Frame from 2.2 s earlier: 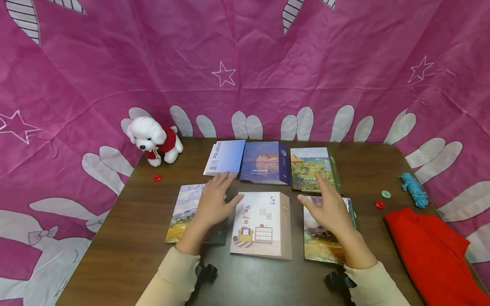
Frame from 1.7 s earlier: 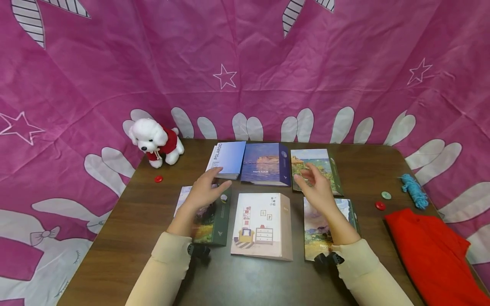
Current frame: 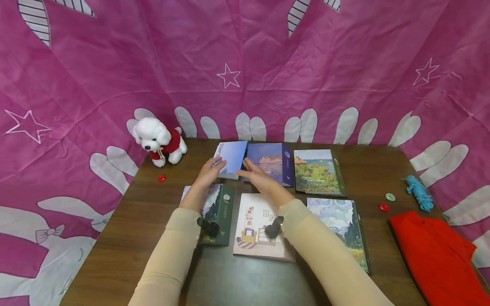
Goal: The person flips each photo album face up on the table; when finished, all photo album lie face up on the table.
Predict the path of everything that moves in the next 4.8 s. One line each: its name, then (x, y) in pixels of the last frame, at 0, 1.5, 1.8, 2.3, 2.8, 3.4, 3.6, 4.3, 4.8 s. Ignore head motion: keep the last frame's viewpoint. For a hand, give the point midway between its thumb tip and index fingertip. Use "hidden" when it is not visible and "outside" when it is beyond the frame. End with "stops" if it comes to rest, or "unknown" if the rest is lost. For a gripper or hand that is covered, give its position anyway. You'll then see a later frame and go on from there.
purple seascape photo album: (269, 163) (269, 163) (269, 163) (269, 163) (269, 163) (268, 164) (270, 163) (282, 160) (289, 158)
left hand: (222, 159) (209, 154) (207, 161) (212, 152) (246, 157) (254, 160) (258, 163) (271, 164) (281, 160)
right hand: (239, 163) (229, 167) (232, 166) (260, 153) (284, 154) (284, 158) (287, 158) (294, 157) (296, 152)

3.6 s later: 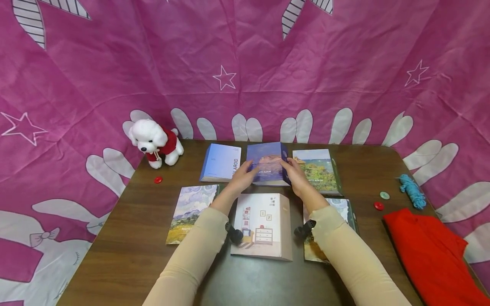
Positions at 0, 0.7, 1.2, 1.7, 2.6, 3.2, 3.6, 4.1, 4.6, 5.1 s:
purple seascape photo album: (266, 163) (278, 160) (285, 158) (279, 158) (269, 165) (268, 166) stops
left hand: (254, 163) (267, 164) (277, 160) (271, 158) (251, 160) (248, 154) (262, 152) (294, 160) (306, 168) (307, 171)
right hand: (283, 159) (290, 158) (292, 152) (284, 157) (278, 164) (283, 163) (308, 152) (328, 154) (340, 162) (338, 164)

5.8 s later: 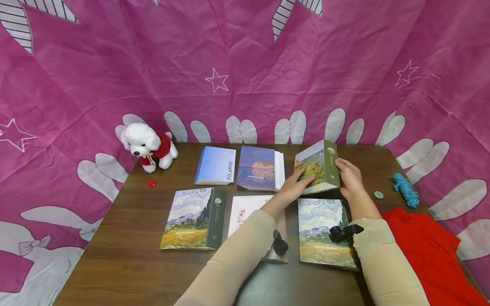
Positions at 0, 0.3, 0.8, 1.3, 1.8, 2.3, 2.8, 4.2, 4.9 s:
olive green coastal garden photo album: (318, 167) (320, 165) (308, 164) (309, 167) (315, 172) stops
left hand: (309, 170) (314, 164) (303, 157) (298, 162) (302, 166) (295, 168) (282, 169) (209, 190) (184, 197)
right hand: (334, 158) (330, 151) (315, 156) (319, 162) (326, 165) (325, 165) (310, 164) (241, 194) (220, 206)

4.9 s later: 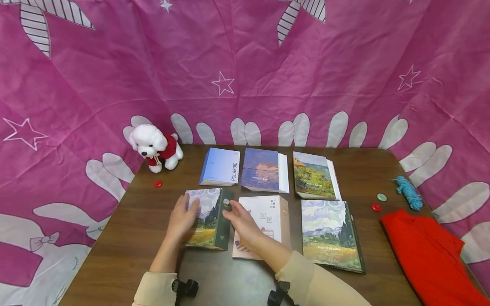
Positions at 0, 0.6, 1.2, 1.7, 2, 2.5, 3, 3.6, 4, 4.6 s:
green wheat field photo album: (203, 218) (215, 217) (219, 213) (230, 212) (229, 206) (216, 206) (209, 208) (210, 214) (209, 214) (205, 213)
pale pink room illustration photo album: (262, 228) (275, 226) stops
left hand: (189, 197) (196, 203) (208, 203) (220, 199) (222, 196) (208, 195) (193, 194) (193, 199) (191, 199) (208, 190)
right hand: (224, 206) (239, 206) (245, 199) (245, 200) (238, 194) (229, 198) (228, 200) (229, 201) (232, 202) (271, 190)

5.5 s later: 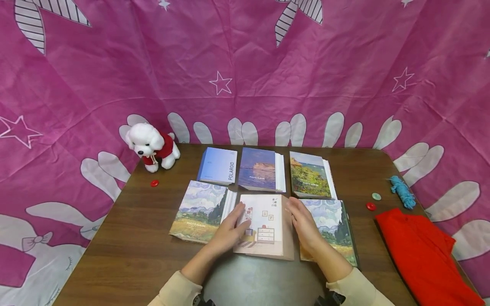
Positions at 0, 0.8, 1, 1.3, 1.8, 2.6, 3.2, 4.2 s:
pale pink room illustration photo album: (265, 225) (285, 217) (288, 215) (279, 214) (265, 217) (258, 221) stops
left hand: (246, 213) (273, 205) (276, 200) (269, 199) (249, 201) (240, 197) (270, 193) (312, 223)
right hand: (287, 199) (296, 191) (293, 186) (286, 190) (279, 198) (282, 197) (314, 189) (353, 202)

